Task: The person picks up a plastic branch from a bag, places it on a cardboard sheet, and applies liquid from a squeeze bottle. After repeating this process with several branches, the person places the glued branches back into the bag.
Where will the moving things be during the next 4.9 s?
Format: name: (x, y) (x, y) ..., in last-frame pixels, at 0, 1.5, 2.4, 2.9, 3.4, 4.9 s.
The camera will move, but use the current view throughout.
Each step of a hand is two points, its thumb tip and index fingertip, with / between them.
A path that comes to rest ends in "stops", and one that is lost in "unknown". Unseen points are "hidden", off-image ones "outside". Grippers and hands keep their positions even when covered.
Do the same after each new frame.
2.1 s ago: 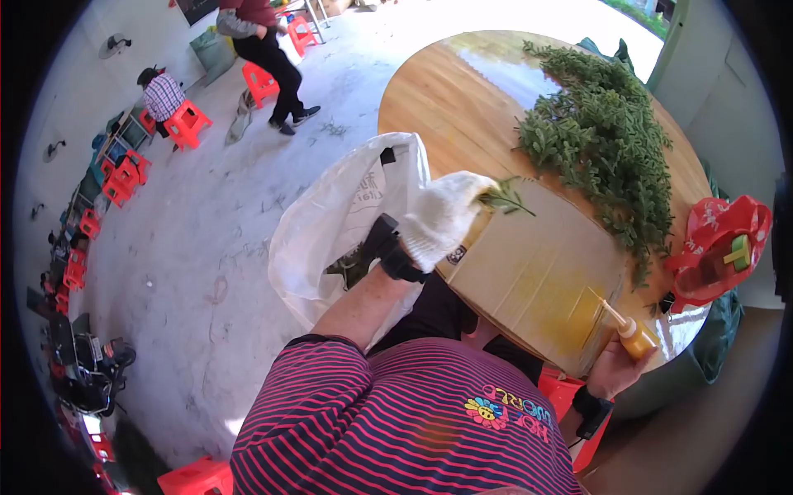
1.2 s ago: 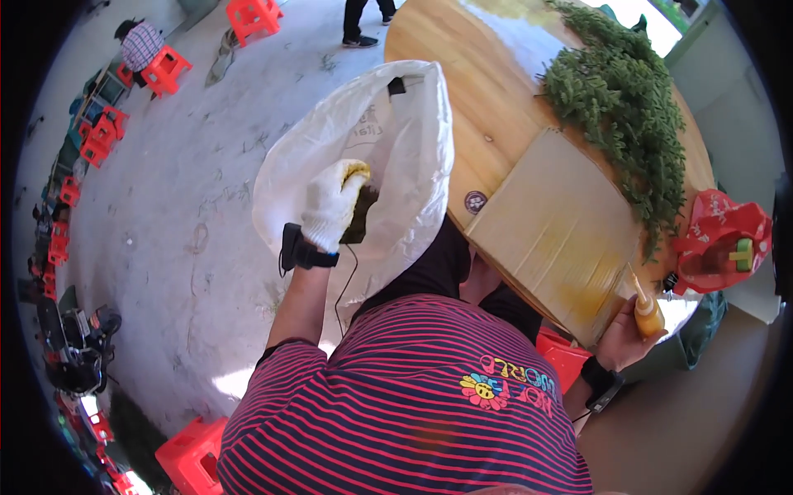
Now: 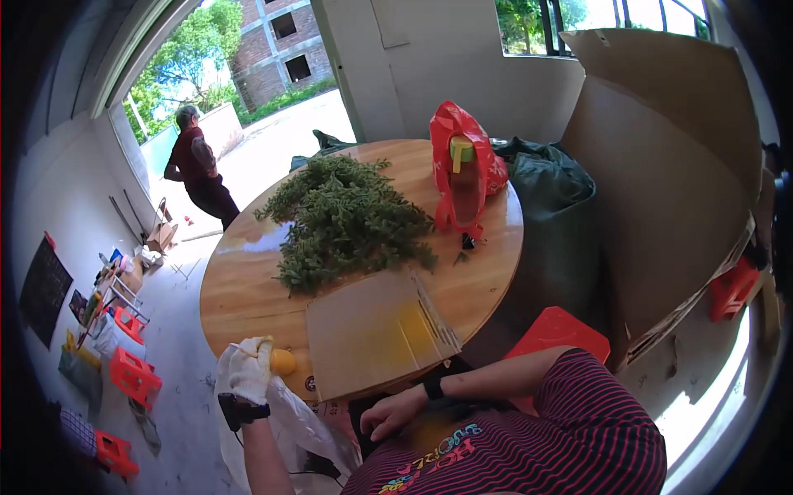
left hand: (265, 343)/(261, 343) (282, 430)/(283, 423) (289, 453)/(292, 447) (286, 475)/(287, 467) (281, 451)/(284, 444) (293, 476)/(295, 467)
right hand: (372, 439)/(363, 432) (357, 488)/(358, 490) (349, 466)/(353, 465) (392, 438)/(387, 437) (501, 381)/(489, 377) outside

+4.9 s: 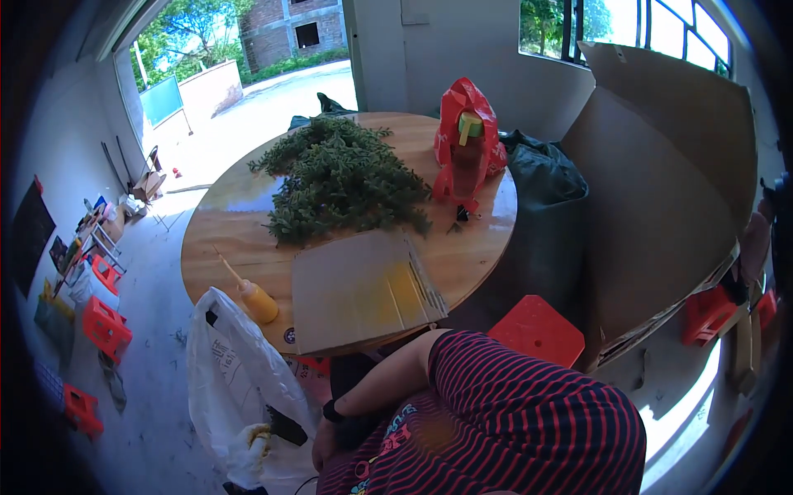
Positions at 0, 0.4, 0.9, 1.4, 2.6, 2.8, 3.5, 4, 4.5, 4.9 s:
yellow squeeze bottle: (258, 302) (258, 302) (258, 302) (258, 302) (258, 302) (264, 305) (373, 252) (452, 240) (482, 244) (477, 246)
left hand: (262, 438)/(265, 429) (266, 432)/(270, 425) (268, 431)/(272, 424) (266, 433)/(269, 426) (238, 308)/(226, 295) (257, 294)/(240, 282) (358, 255)/(343, 231) (390, 250)/(388, 226) (369, 191)/(376, 183) (357, 183)/(360, 175)
right hand: (329, 477)/(331, 479) (328, 484)/(334, 490) (327, 473)/(327, 483) (322, 460)/(319, 467) (450, 370)/(442, 367) (489, 332)/(479, 329) (415, 259)/(399, 250) (471, 239)/(451, 229) (502, 243)/(477, 236) (497, 246)/(476, 239)

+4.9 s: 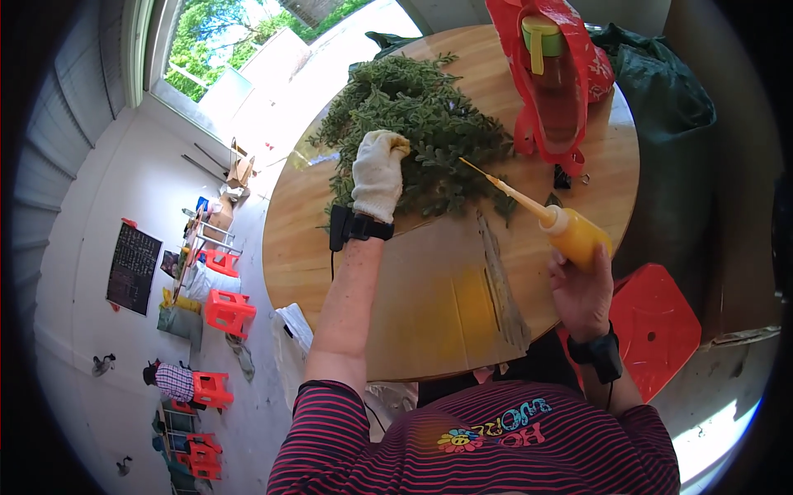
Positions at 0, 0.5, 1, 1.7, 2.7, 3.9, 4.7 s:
green plastic sprig: hidden hidden (435, 266) (439, 270) (455, 279) hidden (458, 280)
left hand: (406, 153)/(407, 142) (419, 160)/(420, 144) (425, 276)/(425, 248) (429, 369)/(433, 340) (447, 288)/(440, 269) unknown
right hand: (605, 243)/(576, 227) (612, 243)/(580, 218) (615, 248)/(590, 215) (608, 258)/(580, 229) (612, 234)/(591, 209) (597, 270)/(588, 220) (576, 265)/(579, 223)

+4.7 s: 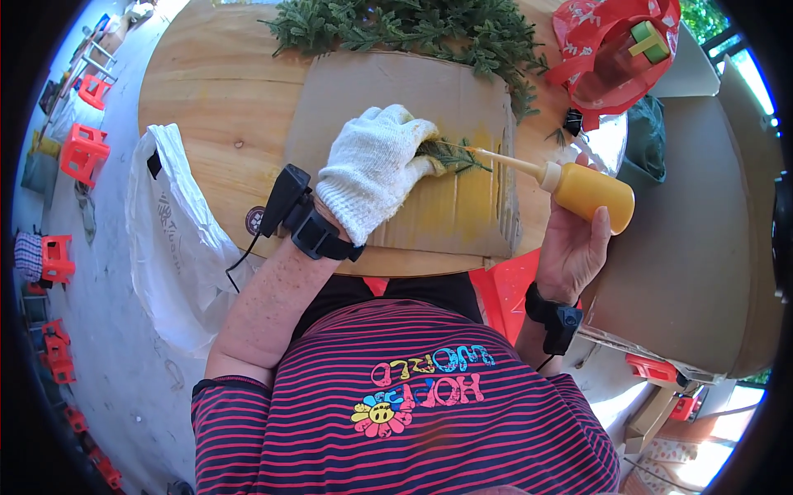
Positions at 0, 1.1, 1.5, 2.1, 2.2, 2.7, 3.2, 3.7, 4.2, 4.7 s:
yellow squeeze bottle: (590, 194) (578, 197) (587, 197) (605, 210) (610, 213) (593, 195) (592, 197) (603, 208) (608, 205) (592, 196)
right hand: (604, 208)/(606, 174) (588, 207)/(597, 176) (592, 208)/(611, 176) (614, 219)/(627, 190) (619, 223)/(630, 194) (605, 207)/(615, 175) (603, 209)/(615, 176) (613, 215)/(622, 188) (618, 216)/(628, 186) (603, 207)/(614, 175)

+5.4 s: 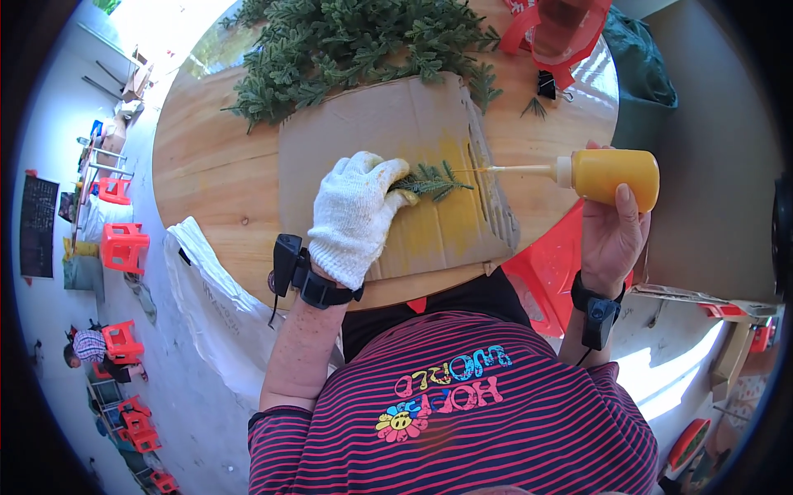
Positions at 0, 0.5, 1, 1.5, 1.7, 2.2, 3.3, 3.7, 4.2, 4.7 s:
yellow squeeze bottle: (612, 177) (598, 188) (619, 201) (582, 169) (569, 164) (615, 184) (506, 134) (521, 139) (563, 158) (571, 148)
green plastic sprig: (431, 183) (431, 185) (429, 185) (431, 185) (431, 185) (434, 184) hidden hidden (325, 187) (246, 230)
right hand: (624, 186)/(629, 151) (612, 196)/(616, 161) (631, 210)/(638, 178) (599, 175)/(600, 139) (586, 174)/(587, 136) (623, 187)/(622, 154) (539, 124)/(510, 104) (554, 123)/(518, 106) (595, 152)/(562, 135) (600, 143)/(564, 125)

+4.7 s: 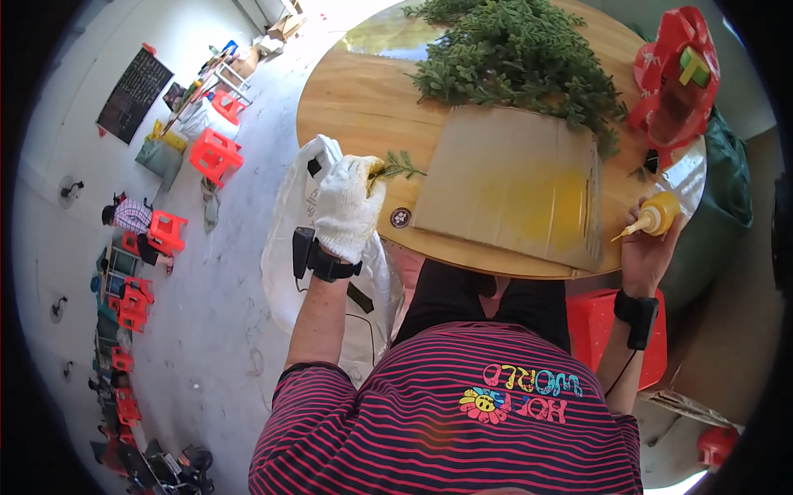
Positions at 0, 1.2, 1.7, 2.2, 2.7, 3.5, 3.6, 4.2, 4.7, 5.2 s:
green plastic sprig: hidden hidden hidden (515, 181) (535, 175) (533, 175) (533, 175) (540, 189) stops
left hand: (377, 180)/(375, 167) (492, 103)/(490, 95) (463, 66)/(464, 60) (524, 157)/(536, 156) (518, 160)/(522, 148) unknown
right hand: (680, 216)/(658, 195) (667, 220)/(653, 200) (667, 219)/(653, 199) (674, 222)/(660, 198) (675, 227)/(661, 204) (668, 224)/(673, 210) (670, 217)/(678, 204) (671, 210)/(677, 192) (663, 215)/(687, 197) (657, 214)/(683, 197)

